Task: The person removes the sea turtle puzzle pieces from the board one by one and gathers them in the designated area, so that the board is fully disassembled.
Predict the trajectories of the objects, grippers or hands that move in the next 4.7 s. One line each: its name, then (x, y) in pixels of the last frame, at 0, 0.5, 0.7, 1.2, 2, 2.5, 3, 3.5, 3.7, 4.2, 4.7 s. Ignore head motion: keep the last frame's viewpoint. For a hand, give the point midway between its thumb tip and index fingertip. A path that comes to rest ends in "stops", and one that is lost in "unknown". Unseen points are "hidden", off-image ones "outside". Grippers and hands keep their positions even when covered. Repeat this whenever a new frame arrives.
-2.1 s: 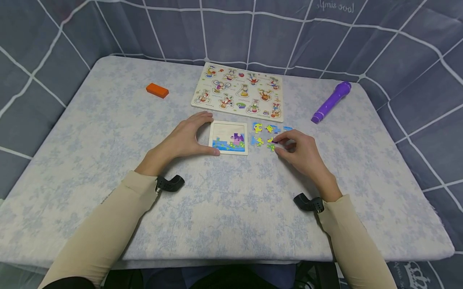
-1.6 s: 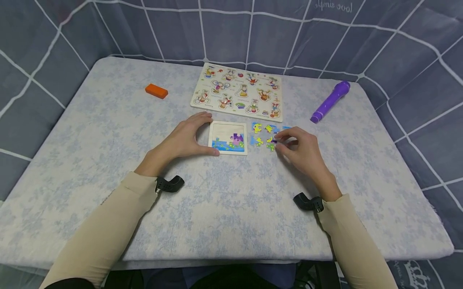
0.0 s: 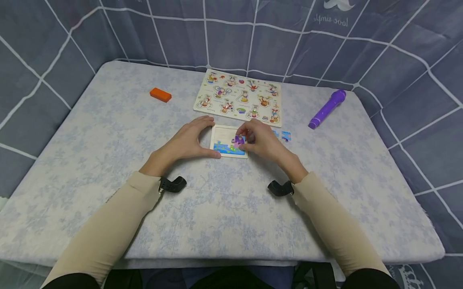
purple turtle-shell puzzle piece: (239, 140) (241, 139) (254, 138) (286, 147) stops
right hand: (236, 142) (242, 139) (255, 137) (287, 145) (288, 152) (289, 152) (291, 149) (286, 135) stops

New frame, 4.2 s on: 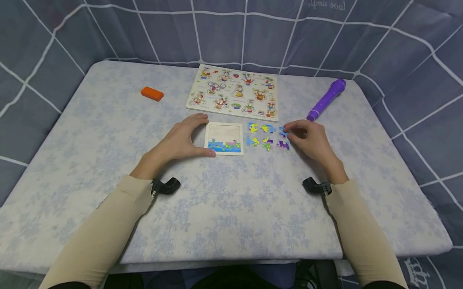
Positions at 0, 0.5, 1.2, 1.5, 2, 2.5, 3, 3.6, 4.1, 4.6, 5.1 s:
blue water corner puzzle piece: (214, 146) (214, 146) (214, 146) (214, 146) (214, 146) (214, 146) (214, 146) (213, 146) (213, 146) (216, 144) (251, 158)
right hand: (285, 132) (285, 132) (268, 130) (268, 130) (279, 127) (282, 122) (224, 138) (210, 146) (209, 146) (213, 138) (248, 151)

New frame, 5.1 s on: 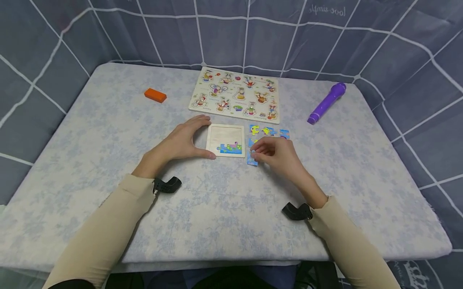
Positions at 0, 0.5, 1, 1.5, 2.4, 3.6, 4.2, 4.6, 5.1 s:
right hand: (250, 153) (248, 162) (250, 159) (258, 150) (251, 158) (223, 152) (220, 153) (220, 153) (224, 151)

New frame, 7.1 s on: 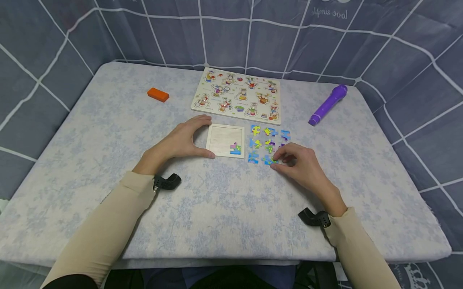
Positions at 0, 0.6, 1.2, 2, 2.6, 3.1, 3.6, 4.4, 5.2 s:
blue, green and pink corner puzzle piece: (236, 149) (236, 149) (236, 149) (236, 149) (236, 149) (235, 151) (236, 150) (234, 150) (286, 163)
right hand: (272, 163) (266, 160) (255, 160) (254, 160) (241, 154) (227, 151) (228, 151) (231, 147) (283, 156)

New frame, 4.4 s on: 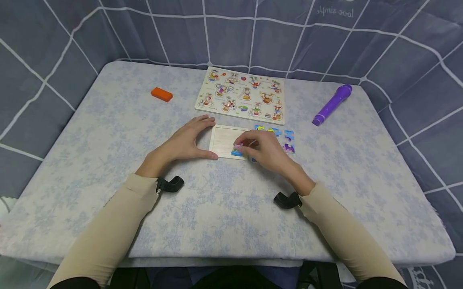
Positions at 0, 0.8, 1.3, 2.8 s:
blue, green and pink corner puzzle piece: (238, 150) (289, 163) stops
right hand: (235, 147) (287, 156) (287, 164) (293, 157)

